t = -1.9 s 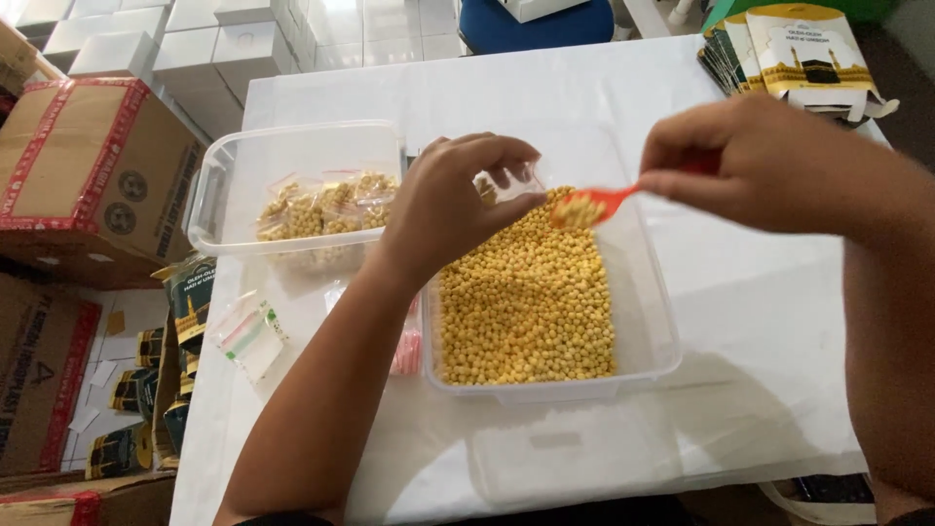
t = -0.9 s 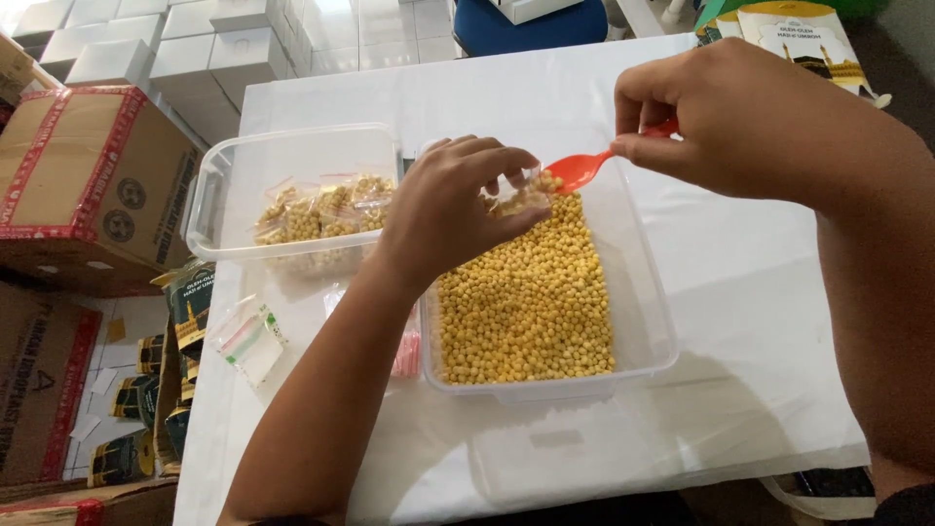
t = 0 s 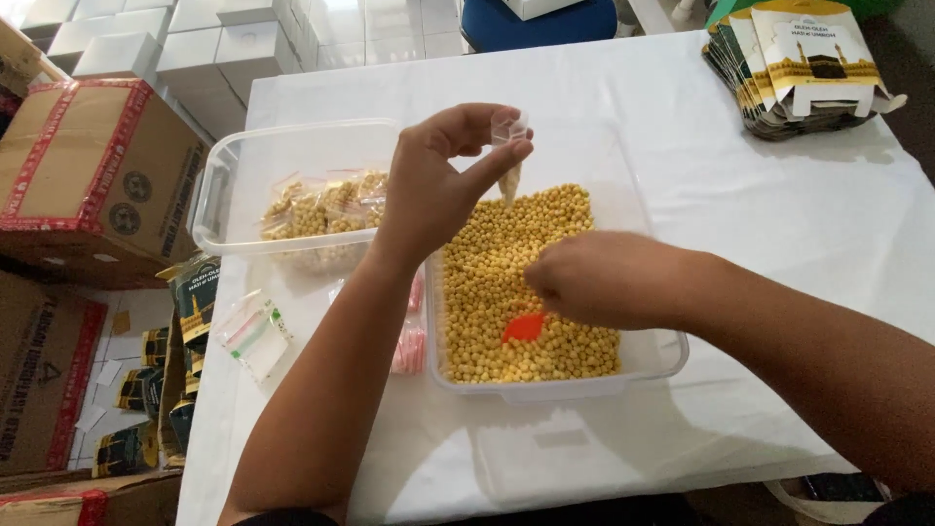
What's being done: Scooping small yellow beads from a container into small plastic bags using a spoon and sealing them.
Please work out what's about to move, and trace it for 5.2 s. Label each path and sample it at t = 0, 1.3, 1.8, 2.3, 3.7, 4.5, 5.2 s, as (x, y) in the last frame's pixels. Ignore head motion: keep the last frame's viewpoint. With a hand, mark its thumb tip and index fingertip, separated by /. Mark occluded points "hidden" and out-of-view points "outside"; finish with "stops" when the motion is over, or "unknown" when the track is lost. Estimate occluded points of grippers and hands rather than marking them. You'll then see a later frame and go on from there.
red plastic spoon: (541, 316) (610, 124) (533, 329) (545, 316) stops
small clear zip bag: (508, 161) (512, 177) (510, 185) (500, 168) (520, 165) (270, 161) (277, 185)
left hand: (533, 146)/(519, 114) (547, 198)/(532, 153) (555, 196)/(523, 145) (550, 174)/(512, 129) (516, 138)/(503, 151) (247, 123)/(212, 120) (352, 303)/(351, 312)
right hand: (551, 294)/(564, 306) (640, 102)/(671, 117) (538, 335)/(546, 328) (531, 158)/(532, 165) (554, 137)/(563, 147) (524, 130)/(538, 148) (525, 137)/(539, 154)

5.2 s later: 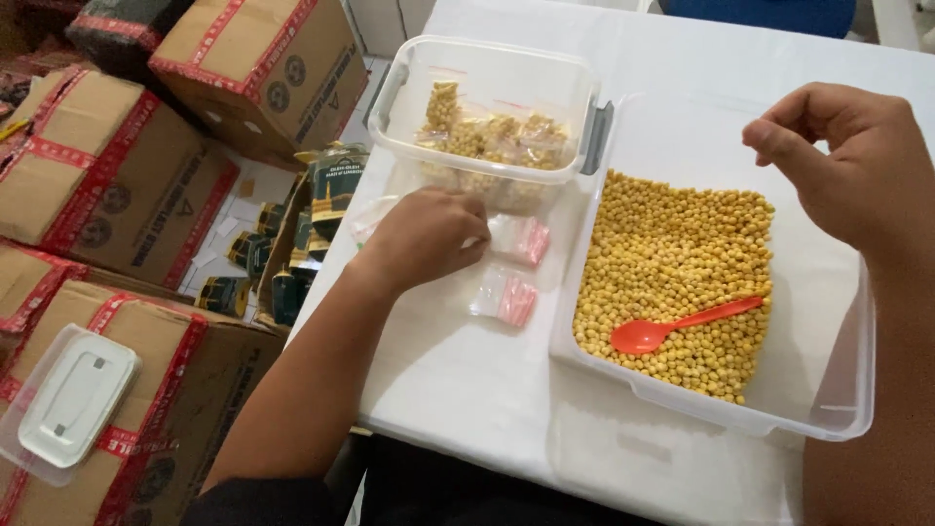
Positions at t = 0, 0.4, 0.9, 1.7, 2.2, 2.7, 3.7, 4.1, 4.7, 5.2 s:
small clear zip bag: hidden (498, 234) (740, 150) (805, 111) (776, 155) (776, 152) (793, 158) (787, 172) (774, 174) (765, 145)
left hand: (482, 240)/(476, 249) (482, 257)/(471, 247) (735, 135)/(743, 136) (823, 133)/(796, 148) (767, 151)/(741, 169) (750, 161)/(720, 175) (809, 179)/(827, 138) (801, 204)/(833, 143) (784, 187)/(811, 161) (790, 173)/(797, 118)
right hand: (749, 124)/(757, 149) (752, 130)/(762, 153) (747, 190)/(758, 174) (763, 137)/(799, 171) (788, 164)/(805, 188) (809, 160)/(834, 181) (795, 164)/(829, 194) (783, 161)/(827, 206) (779, 167)/(804, 191) (758, 261)/(742, 264)

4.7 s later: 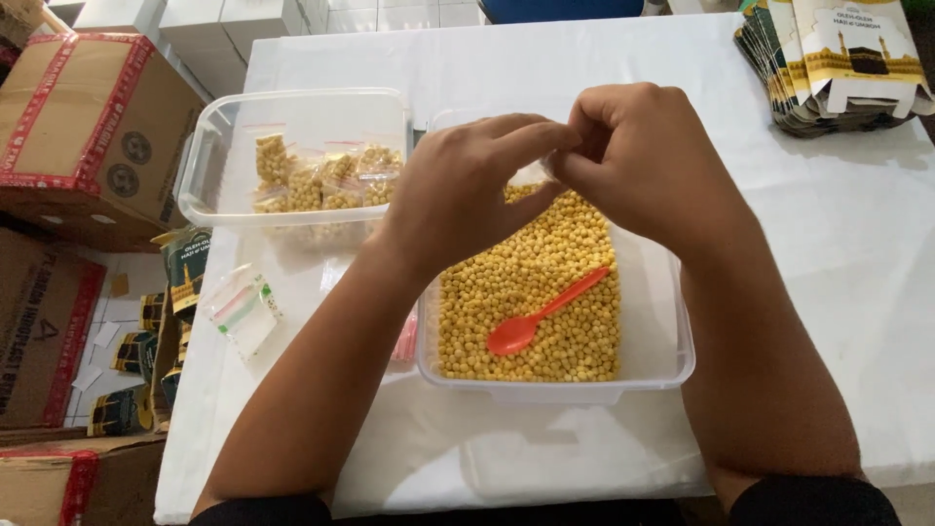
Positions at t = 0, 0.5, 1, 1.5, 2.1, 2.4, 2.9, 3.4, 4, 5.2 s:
red plastic spoon: (544, 313) (544, 313) (512, 278) (530, 285) (682, 151) (657, 149) (646, 156) (597, 214) (560, 273) (653, 153)
small clear zip bag: (549, 165) (533, 142) (533, 151) (529, 149) (537, 186) (541, 190) (540, 194) (527, 133) (516, 125) (543, 185)
left hand: (560, 175)/(567, 150) (559, 162)/(550, 112) (555, 173)/(550, 123) (552, 167)/(551, 120) (571, 202)/(568, 163) (577, 206)/(572, 169) (572, 210)/(571, 173) (556, 136)/(547, 107) (544, 123)/(542, 99) (576, 209)/(575, 160)
right hand: (555, 157)/(580, 174) (565, 244)/(558, 249) (553, 272)/(571, 285) (542, 276)/(577, 287) (707, 148)/(724, 166) (679, 147)/(701, 162) (688, 141)/(717, 175) (634, 195)/(633, 220) (574, 271)/(608, 288) (676, 142)/(704, 171)

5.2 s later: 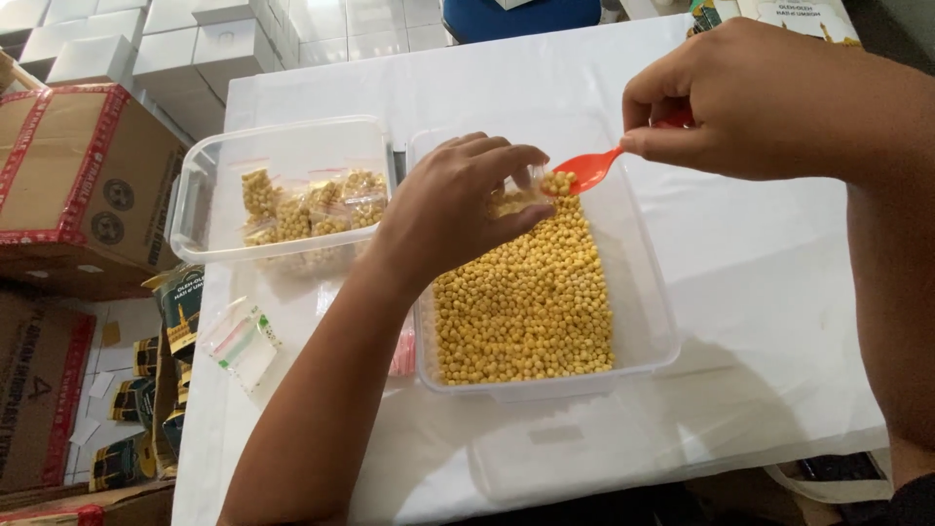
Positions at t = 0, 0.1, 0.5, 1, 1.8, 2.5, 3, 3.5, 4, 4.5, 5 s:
red plastic spoon: (615, 152) (613, 151) (599, 154) (625, 119) (531, 302) (612, 156) (613, 150) (607, 148) (584, 247) (544, 329) (544, 329)
small clear zip bag: (519, 191) (517, 193) (518, 191) (516, 173) (490, 153) (507, 187) (506, 187) (509, 190) (505, 174) (499, 171) (499, 180)
left hand: (551, 211)/(545, 166) (554, 209)/(546, 165) (546, 216)/(550, 166) (538, 180)/(539, 149) (515, 153)/(513, 124) (534, 203)/(535, 160) (532, 196)/(536, 155) (536, 201)/(538, 161) (529, 186)/(516, 152) (541, 189)/(514, 145) (536, 183)/(514, 134)
right hand: (635, 140)/(664, 164) (632, 142)/(664, 162) (636, 131)/(685, 159) (659, 122)/(705, 132) (539, 297)/(571, 305) (632, 156)/(643, 158) (635, 148)/(649, 158) (624, 146)/(639, 153) (603, 245)/(608, 252) (523, 194)/(539, 178) (521, 163)/(522, 177)

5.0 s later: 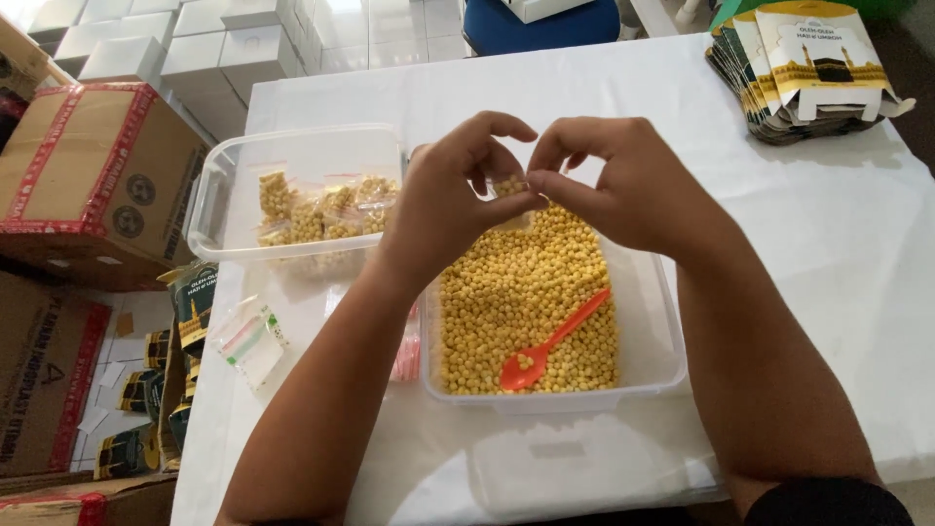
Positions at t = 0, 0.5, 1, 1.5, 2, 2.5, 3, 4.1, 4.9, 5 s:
small clear zip bag: (513, 193) (529, 177) (542, 191) (532, 176) (433, 113) (377, 186) stops
small clear zip bag: hidden hidden hidden hidden hidden hidden hidden (466, 171) (529, 157) (531, 157)
left hand: (549, 197)/(529, 149) (522, 151)/(515, 162) (538, 169)/(528, 174) (523, 152)/(513, 165) (444, 115)/(430, 104) (353, 128)/(312, 99) (347, 316)/(351, 307) (447, 193)/(464, 192) (534, 160)/(529, 162) (542, 158)/(527, 167)
right hand: (535, 177)/(536, 191) (551, 152)/(557, 158) (534, 167)/(547, 169) (559, 150)/(564, 158) (541, 135)/(559, 153) (534, 149)/(553, 164) (529, 157)/(545, 171) (512, 213)/(506, 170) (515, 159)/(526, 152) (515, 159)/(532, 135)

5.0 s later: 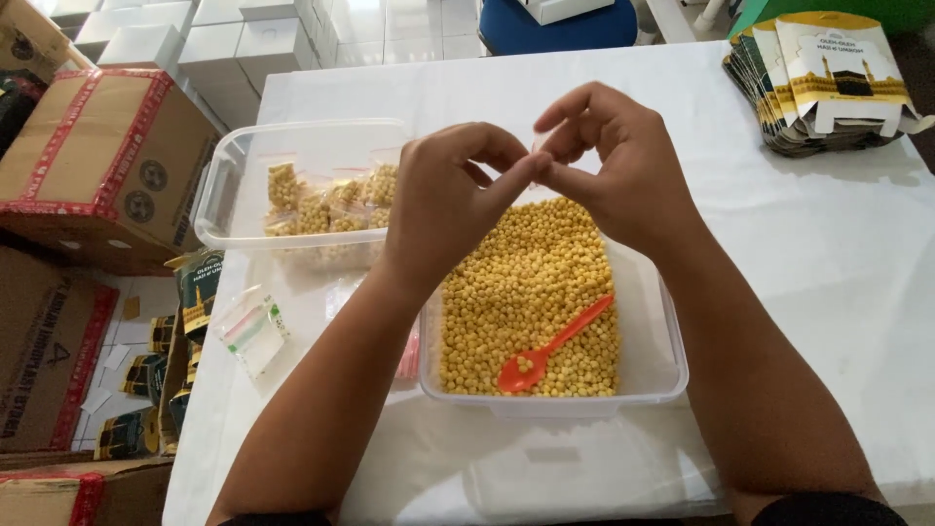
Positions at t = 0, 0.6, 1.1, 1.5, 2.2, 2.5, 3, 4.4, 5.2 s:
red plastic spoon: (552, 345) (552, 345) (552, 345) (552, 345) (552, 345) (552, 345) (552, 345) (552, 345) (547, 366)
left hand: (549, 159)/(534, 167) (523, 147)/(527, 164) (518, 147)/(526, 157) (538, 160)/(529, 163) (522, 156)/(520, 185) (533, 175)/(518, 203) (529, 189)/(520, 205) (549, 173)/(538, 144) (543, 175)/(538, 147)
right hand: (521, 159)/(540, 136) (519, 159)/(544, 114) (529, 161)/(526, 162) (516, 157)/(535, 171) (525, 159)/(530, 172) (524, 168)/(540, 187) (533, 179)/(538, 191) (543, 282)/(547, 281) (590, 329)/(604, 344)

